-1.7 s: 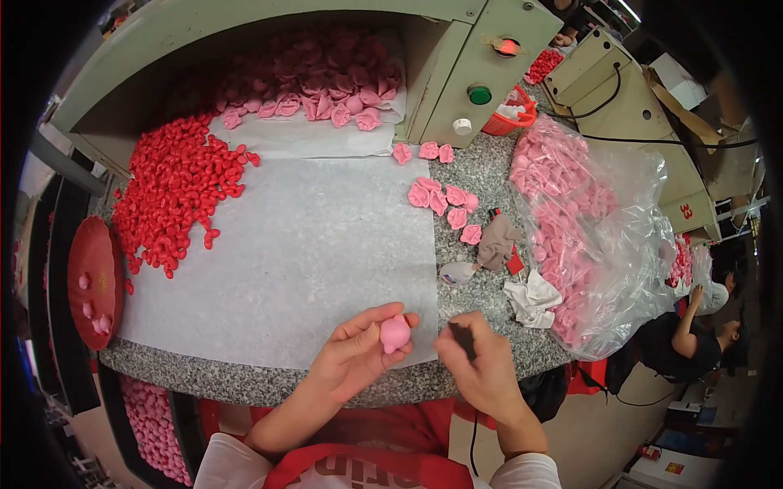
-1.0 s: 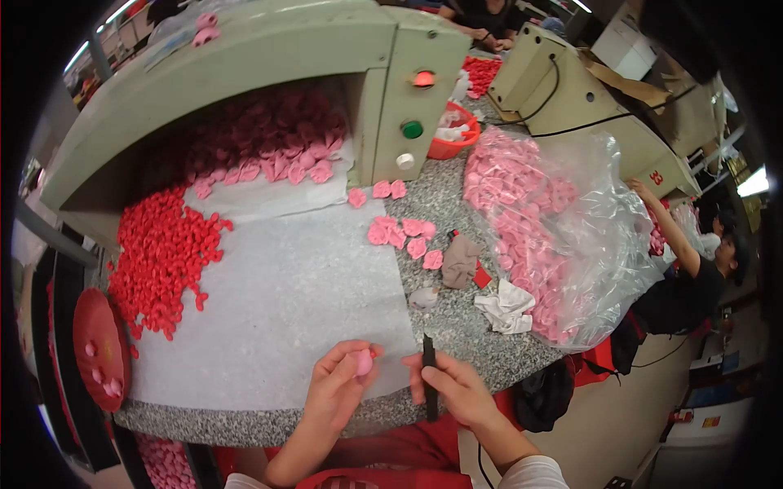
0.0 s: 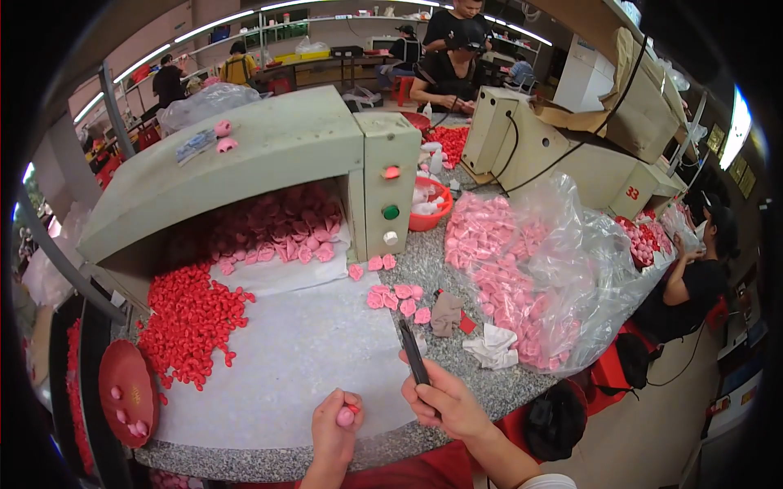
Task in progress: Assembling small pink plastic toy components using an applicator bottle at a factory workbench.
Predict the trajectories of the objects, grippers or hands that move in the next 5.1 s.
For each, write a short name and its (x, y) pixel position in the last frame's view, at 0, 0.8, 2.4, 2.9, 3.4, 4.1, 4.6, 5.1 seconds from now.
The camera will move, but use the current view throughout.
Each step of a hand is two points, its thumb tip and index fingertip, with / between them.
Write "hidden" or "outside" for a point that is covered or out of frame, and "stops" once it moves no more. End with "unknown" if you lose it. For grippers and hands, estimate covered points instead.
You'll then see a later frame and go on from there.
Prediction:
round pink toy with red feet: (346, 417) hidden hidden hidden hidden (404, 445) (393, 425) (393, 420)
crumpled white tissue: (492, 347) (492, 347) (492, 347) (492, 347) (492, 347) (492, 347) (491, 347) (414, 406)

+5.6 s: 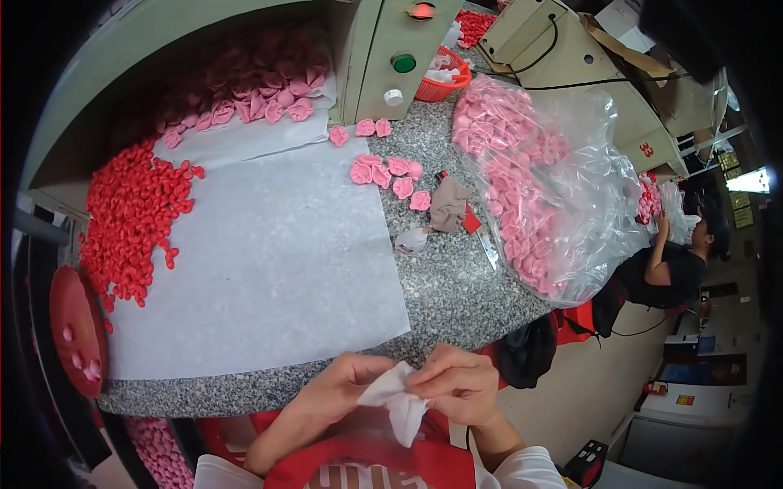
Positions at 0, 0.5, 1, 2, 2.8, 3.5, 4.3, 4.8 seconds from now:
round pink toy with red feet: (348, 329) (310, 325) (310, 313) (351, 303) (330, 322) (339, 324) (345, 324) (336, 321)
crumpled white tissue: (396, 399) (491, 247) (491, 247) (488, 241) (488, 241) (497, 240) stops
left hand: (397, 392)/(411, 380) (296, 322)/(323, 283) (297, 315)/(321, 272) (326, 295)/(353, 276) (355, 335)/(329, 299) (336, 337)/(329, 321) (319, 335)/(312, 319) (324, 329)/(324, 308)
right hand: (422, 391)/(423, 384) (430, 255)/(452, 217) (408, 251)/(424, 214) (490, 237)/(498, 226) (503, 242)/(522, 220) (379, 311)/(355, 295) (361, 332)/(343, 303) (350, 334)/(353, 287)

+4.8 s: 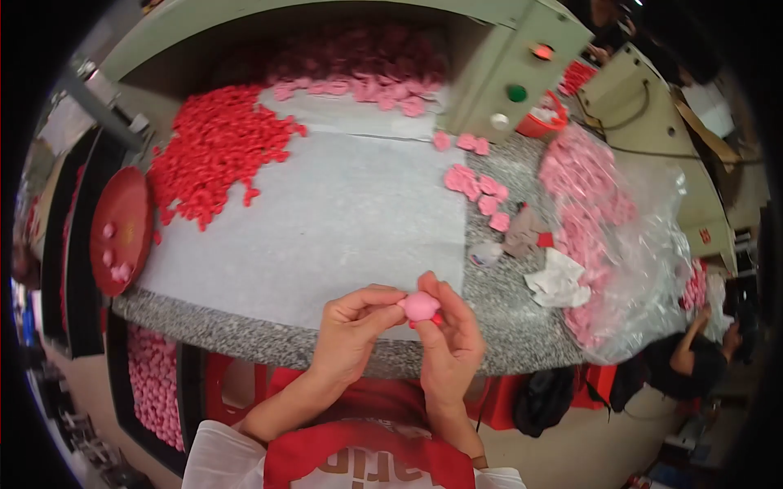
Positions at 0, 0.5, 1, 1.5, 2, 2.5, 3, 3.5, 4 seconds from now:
round pink toy with red feet: (420, 307) (346, 306) (292, 290) (192, 277) (128, 266) (128, 236) stops
pink toy half shell: hidden hidden hidden hidden hidden hidden hidden (260, 198) (282, 214)
left hand: (399, 312)/(405, 294) (330, 312)/(334, 298) (281, 293)/(271, 272) (163, 251)/(136, 225) (147, 269)/(139, 250) (335, 90)/(339, 78) (335, 74)/(338, 66) (243, 192)/(268, 172) (258, 210)/(281, 191)
right hand: (421, 325)/(439, 285) (334, 312)/(338, 281) (312, 295)/(307, 264) outside outside (458, 458)/(403, 468) outside/(400, 478) (368, 297)/(353, 289) (517, 136)/(526, 144)

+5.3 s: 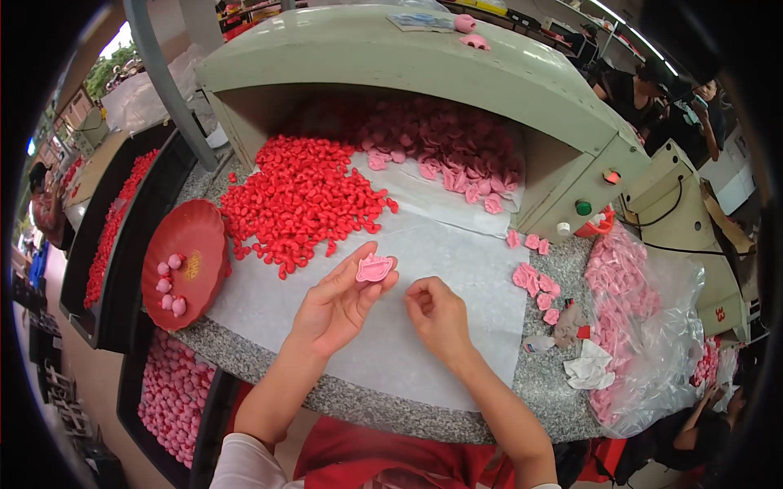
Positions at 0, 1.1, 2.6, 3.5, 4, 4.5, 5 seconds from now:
pink toy half shell: (373, 269) (468, 313) (474, 349) (477, 345) stops
red plastic toy feet: hidden (507, 331) (486, 352) (486, 352) (486, 350) (485, 346) (487, 335)
left hand: (348, 264)/(371, 244) (460, 298)/(468, 286) (470, 364)/(481, 331) (476, 365)/(475, 341) (472, 359)/(474, 337) (473, 351)/(476, 336) (476, 354)/(477, 334)
right hand: (408, 295)/(413, 291) (503, 341)/(507, 318) (481, 369)/(494, 341) (482, 368)/(497, 344) (486, 368)/(487, 342) (483, 357)/(490, 338) (486, 351)/(487, 331)

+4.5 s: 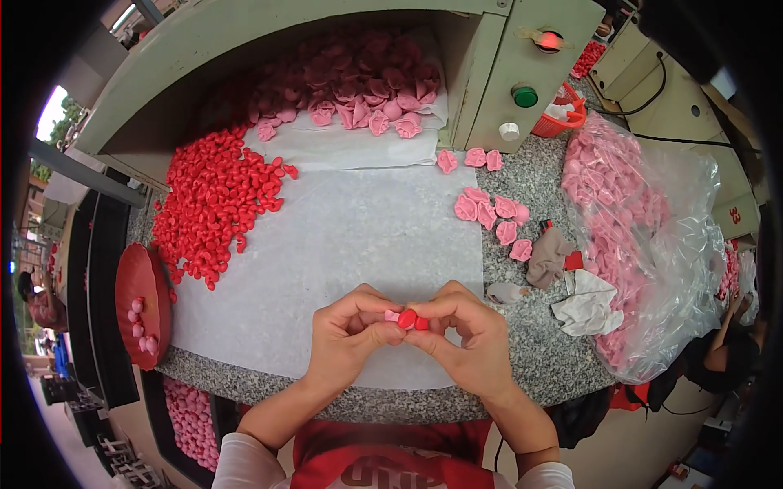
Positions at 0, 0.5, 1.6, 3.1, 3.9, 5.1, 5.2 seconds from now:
small translucent applicator bottle: (505, 292) (505, 292) (505, 292) (505, 292) (505, 292) (507, 300) (489, 320)
pink toy half shell: (393, 317) (397, 315) (403, 320) (408, 313) (391, 304) stops
red plastic toy feet: (412, 320) (412, 306) (421, 311) (421, 313) (406, 300) (393, 319) (391, 321)
left hand: (397, 330)/(397, 310) (401, 333)/(400, 306) (407, 332)/(404, 305) (395, 314)/(413, 316) (397, 314)/(402, 308) (361, 304)/(399, 270) (358, 303)/(397, 274)
right hand: (413, 334)/(414, 310) (413, 328)/(410, 301) (424, 324)/(414, 293) (403, 334)/(410, 301) (415, 322)/(415, 298) (489, 303)/(509, 280) (473, 328)/(494, 304)

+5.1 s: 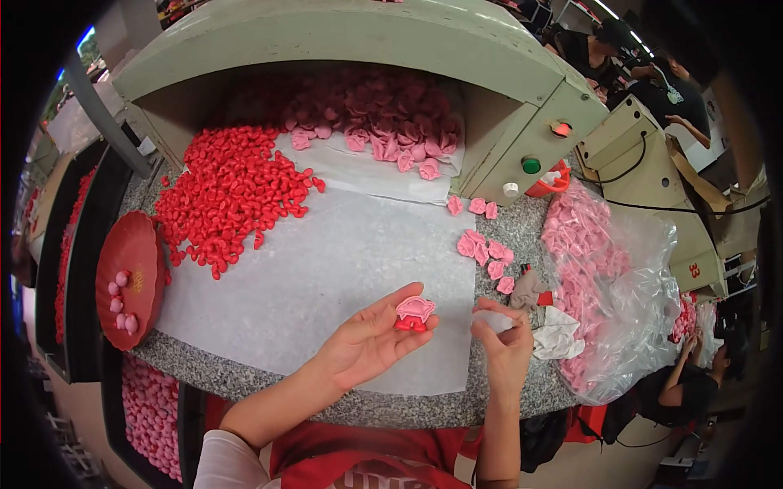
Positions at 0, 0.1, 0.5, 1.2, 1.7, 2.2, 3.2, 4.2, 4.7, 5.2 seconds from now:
small translucent applicator bottle: (494, 322) (483, 334) (464, 387) (456, 388) (457, 388) (456, 386) (499, 309) stops
gray-brown rag: (527, 291) (527, 291) (527, 291) (527, 291) (527, 291) (527, 291) (524, 291) (482, 215) stops
left hand: (389, 307)/(417, 285) (385, 306)/(414, 288) (388, 306)/(414, 292) (391, 307)/(414, 292) (392, 308)/(415, 293) (392, 306)/(416, 293) (373, 289)/(391, 281) (386, 296)/(403, 289) (389, 297)/(407, 291) unknown
right hand: (479, 323)/(496, 306) (469, 340)/(487, 321) (442, 381)/(465, 356) (444, 377)/(452, 360) (444, 378)/(452, 360) (444, 375)/(453, 358) (533, 283)/(537, 273) (558, 295)/(536, 323) (543, 292)/(540, 315) (542, 292)/(540, 312)

